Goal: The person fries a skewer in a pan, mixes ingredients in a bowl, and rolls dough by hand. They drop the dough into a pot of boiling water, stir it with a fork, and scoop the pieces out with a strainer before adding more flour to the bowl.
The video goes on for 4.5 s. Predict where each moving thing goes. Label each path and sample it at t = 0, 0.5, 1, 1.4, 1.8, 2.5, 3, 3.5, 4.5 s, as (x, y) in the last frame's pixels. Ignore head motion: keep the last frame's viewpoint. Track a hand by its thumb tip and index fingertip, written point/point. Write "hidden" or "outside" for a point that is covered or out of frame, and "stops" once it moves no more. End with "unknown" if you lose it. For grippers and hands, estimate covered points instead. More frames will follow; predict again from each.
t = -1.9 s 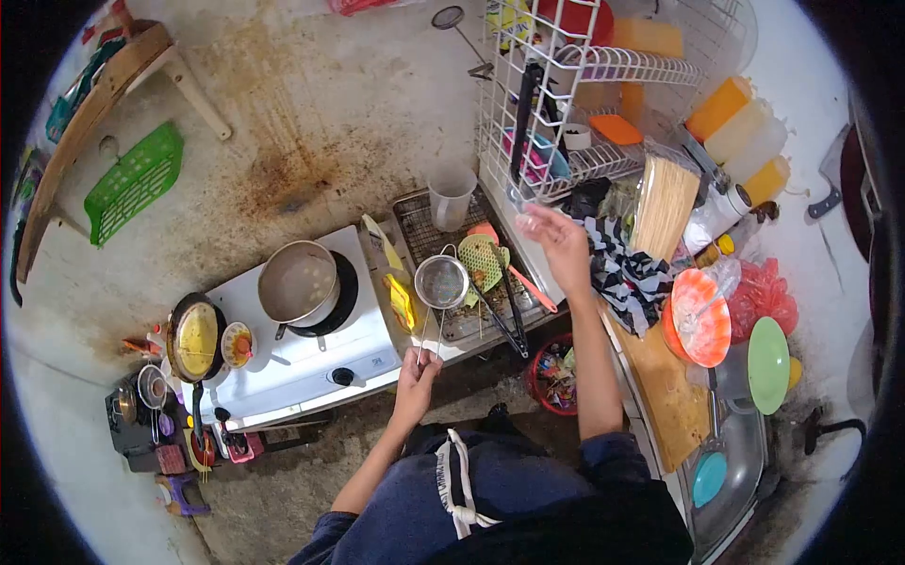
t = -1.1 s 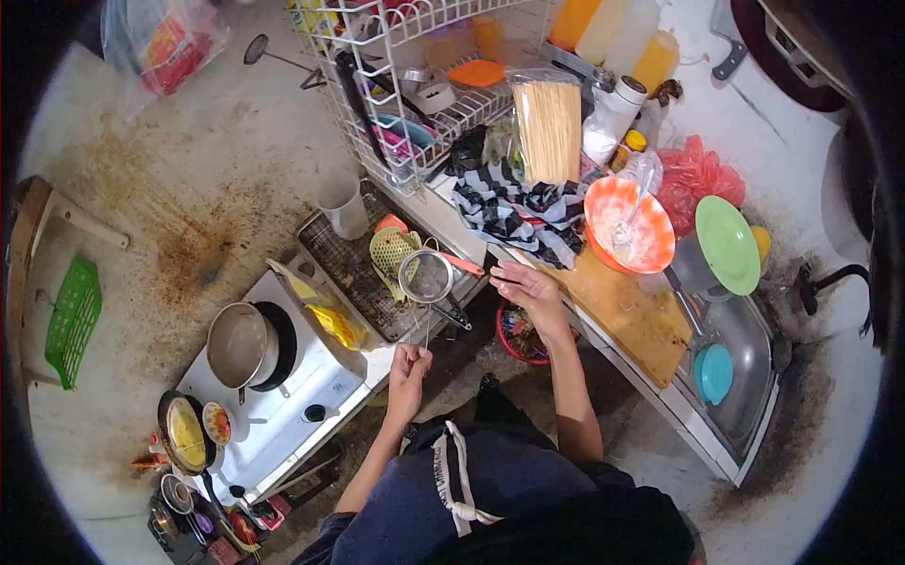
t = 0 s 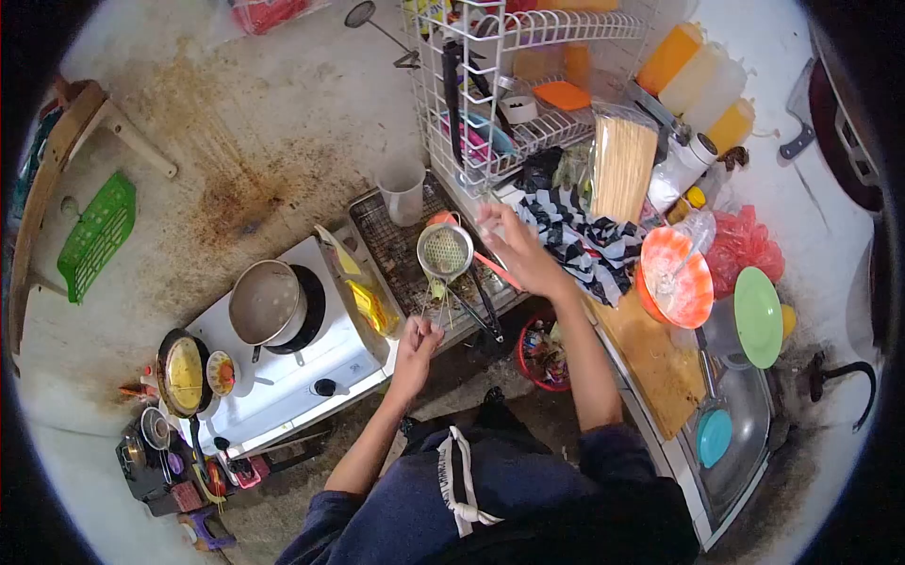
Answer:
small metal mesh strainer: (444, 250) (425, 248) (402, 265) (406, 269) (395, 271) (412, 265) (415, 270) (418, 273) (414, 279)
left hand: (439, 333)/(427, 334) (426, 330)/(412, 333) (413, 345)/(401, 350) (416, 351)/(404, 355) (409, 352)/(397, 358) (435, 338)/(423, 343) (438, 343)/(426, 349) (438, 346)/(428, 353) (437, 352)/(427, 358)
right hand: (483, 234)/(487, 212) (441, 54)/(440, 48) (443, 59)/(445, 54) (446, 59)/(447, 53) outside outside outside outside outside

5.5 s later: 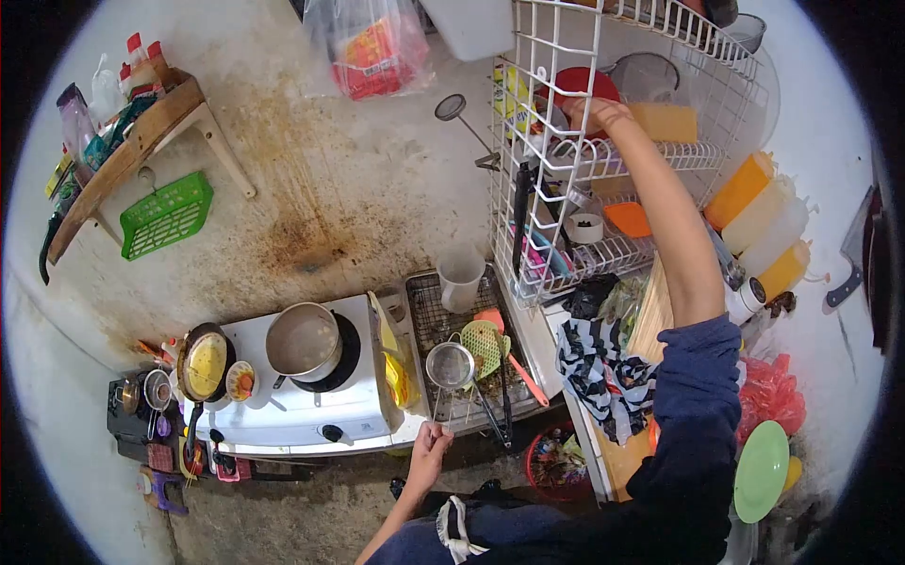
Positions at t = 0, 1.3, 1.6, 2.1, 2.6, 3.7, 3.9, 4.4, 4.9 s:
small metal mesh strainer: (450, 366) (450, 377) (443, 381) (449, 382) (445, 378) (457, 374) (459, 372) (459, 372) (474, 374)
white spray trigger head: (554, 124) (545, 127) (547, 126) (549, 128) (546, 128) (556, 120) (557, 119) (576, 121) (576, 117)
yellow printed packet: (512, 97) (512, 97) (512, 97) (512, 97) (512, 97) (512, 97) (512, 97) (523, 119) (577, 208)
left hand: (449, 435)/(437, 437) (447, 445)/(436, 448) (443, 450)/(432, 453) (448, 451)/(437, 452) (447, 446)/(436, 449) (455, 440)/(444, 440) (456, 438)/(446, 438) (455, 437)/(445, 439) (468, 438)/(457, 439)
right hand: (584, 115)/(578, 108) (584, 101)/(581, 102) (582, 103)/(582, 102) (582, 113)/(583, 111) (569, 90)/(566, 88) (591, 87)/(571, 78) (597, 90)/(572, 81) (590, 83)/(588, 69) (617, 76)/(625, 72)

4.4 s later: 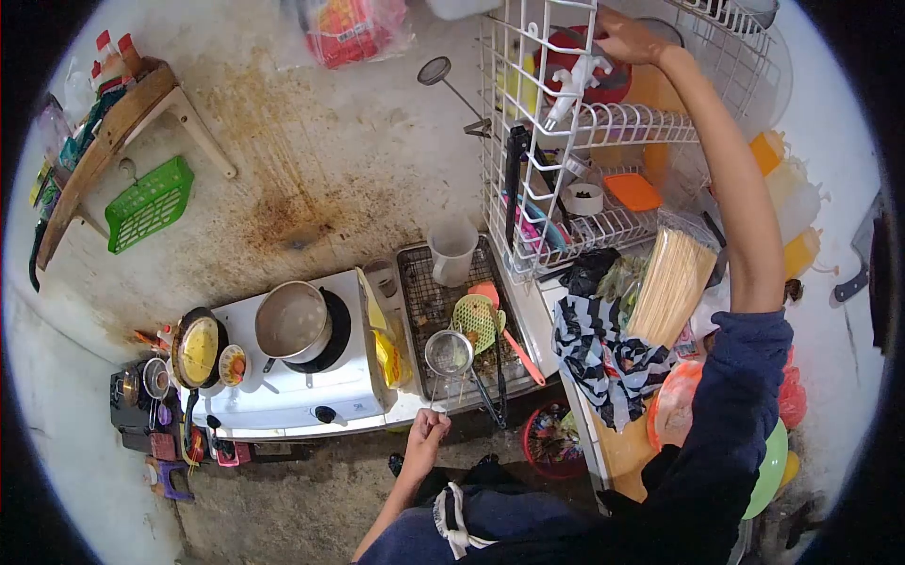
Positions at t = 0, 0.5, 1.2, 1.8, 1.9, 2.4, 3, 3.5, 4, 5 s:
small metal mesh strainer: (448, 353) (464, 355) (473, 365) (373, 395) (346, 396) (213, 378) (211, 360) (211, 344) stops
large metal fork: hidden (583, 30) (654, 44) (522, 395) (463, 369) (252, 331) (288, 372) (266, 315) (290, 307) (287, 332)
yellow printed packet: (515, 82) (575, 178) (575, 178) hidden hidden hidden hidden hidden hidden hidden
left hand: (445, 422)/(435, 424) (458, 424)/(446, 424) (460, 431)/(449, 435) (366, 452)/(366, 463) (337, 449)/(344, 461) (206, 424)/(220, 439) (210, 408)/(221, 411) (217, 393)/(227, 393) stops
right hand: (589, 44)/(587, 30) (619, 39)/(628, 35) (693, 59)/(695, 53) (572, 399)/(580, 389) (506, 418)/(516, 412) (264, 357)/(257, 366) (298, 361)/(302, 363) (267, 312)/(273, 306) (294, 305)/(294, 300) (296, 325)/(301, 324)

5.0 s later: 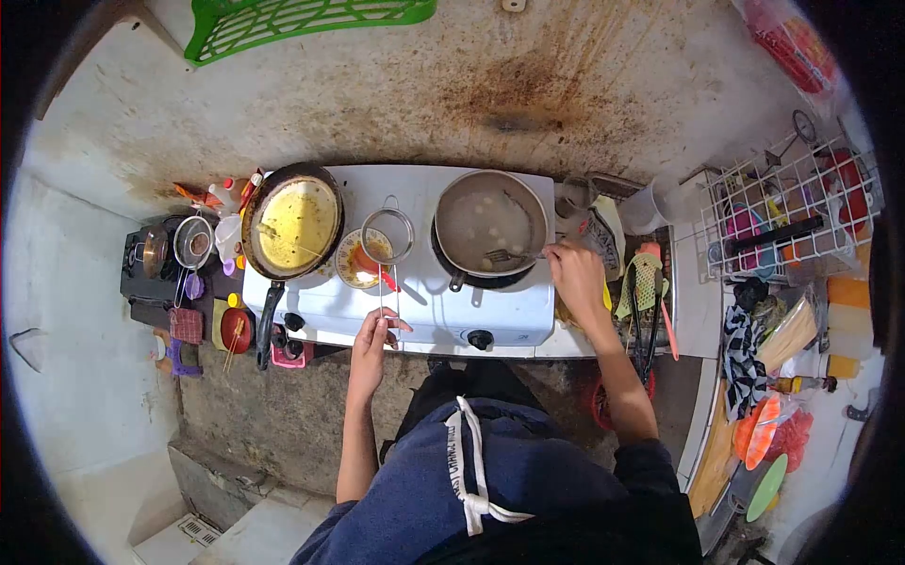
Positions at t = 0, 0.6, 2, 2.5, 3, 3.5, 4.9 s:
small metal mesh strainer: (387, 236) (400, 235) (416, 241) (437, 236) (459, 233) (434, 222) (420, 227)
large metal fork: (526, 254) (523, 243) (507, 246) (527, 233) (530, 210) (548, 230) (505, 244)
small pale dough ball: hidden hidden (454, 251) (468, 231) (465, 230) (439, 219) (423, 225)
left hand: (383, 317)/(397, 316) (391, 315)/(405, 316) (383, 308)/(400, 313) (401, 299)/(418, 304) (417, 295)/(434, 301) (396, 288)/(412, 294) (383, 291)/(401, 298)
right hand: (553, 252)/(552, 251) (542, 242)/(543, 242) (541, 236)/(543, 232) (573, 231)/(572, 230) (581, 227)/(579, 223) (570, 220)/(575, 219) (537, 231)/(538, 230)

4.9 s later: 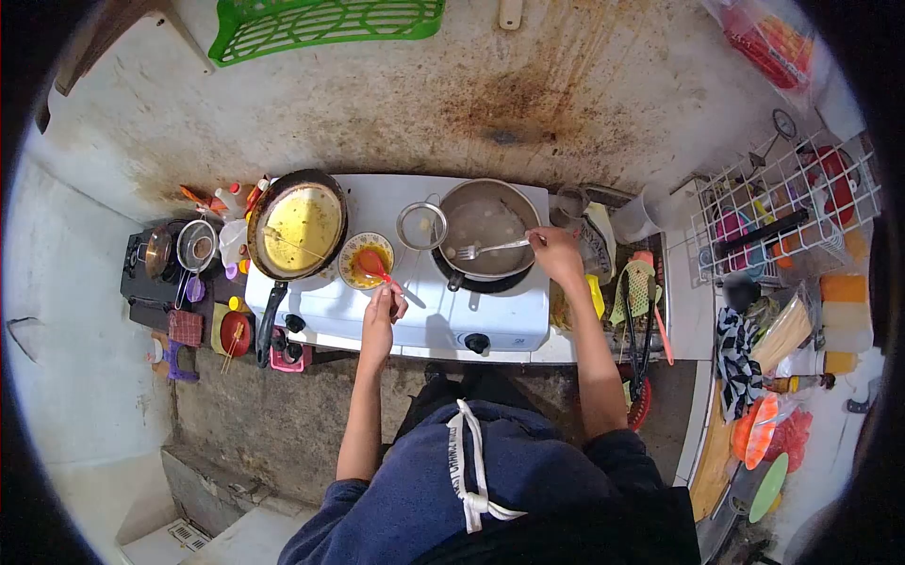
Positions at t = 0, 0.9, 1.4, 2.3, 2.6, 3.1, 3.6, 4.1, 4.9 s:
small metal mesh strainer: (421, 226) (432, 225) (462, 229) (432, 219) (429, 218) (431, 217) (440, 222) (430, 223) (451, 224)
large metal fork: (501, 247) (516, 239) (520, 221) (511, 228) (498, 235) (503, 245) (508, 249) (510, 245) (531, 187)
small pale dough ball: (424, 225) (435, 223) (463, 228) (430, 224) (426, 223) (428, 224) (437, 227) (428, 230) (441, 226)
small pale dough ball: (451, 253) (460, 242) (453, 234) (437, 216) (432, 215) (435, 215) (444, 217) (434, 221) (457, 221)
small pale dough ball: hidden hidden hidden hidden hidden (455, 257) (455, 258) (452, 254) (450, 231)
left hand: (385, 285)/(401, 293) (395, 283)/(411, 291) (421, 283)/(435, 291) (396, 279)/(413, 288) (393, 279)/(410, 288) (395, 276)/(412, 284) (403, 276)/(419, 285) (396, 280)/(411, 287) (412, 280)/(427, 288)
right hand: (531, 234)/(533, 234) (548, 231)/(545, 231) (568, 214)/(568, 211) (528, 219)/(531, 221) (511, 224)/(515, 225) (532, 228)/(536, 230) (539, 234)/(540, 235) (539, 232)/(540, 232) (576, 194)/(577, 192)

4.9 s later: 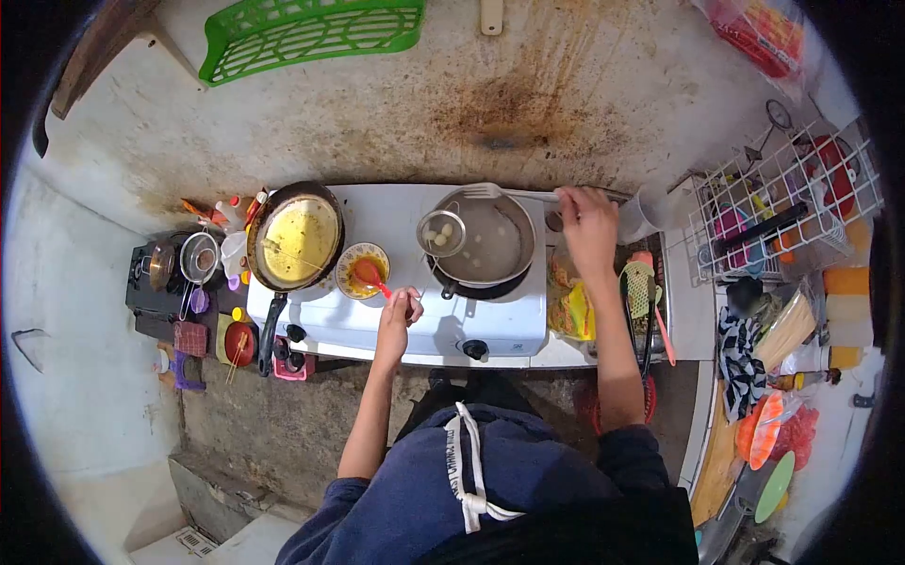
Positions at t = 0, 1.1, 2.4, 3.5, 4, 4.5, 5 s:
small metal mesh strainer: (441, 233) (418, 236) (423, 239) (411, 244) (411, 247) (414, 250) (410, 275)
large metal fork: (518, 194) (491, 245) (506, 233) (490, 240) stops
small pale dough ball: (431, 236) (416, 243) (420, 246) (409, 250) (407, 253) (410, 256) (408, 281)
small pale dough ball: (447, 230) (423, 233) (427, 237) (415, 241) (414, 244) (417, 248) (413, 272)
small pale dough ball: (440, 240) (408, 237) (413, 241) (402, 246) (400, 249) (403, 252) (399, 277)
left hand: (403, 290)/(419, 297) (387, 296)/(403, 301) (390, 300)/(408, 306) (380, 304)/(398, 309) (379, 306)/(397, 312) (380, 309)/(398, 316) (380, 331)/(395, 337)
right hand: (563, 199)/(565, 196) (516, 225)/(516, 226) (525, 218)/(530, 220) (505, 226)/(508, 228) (518, 222)/(521, 223) stops

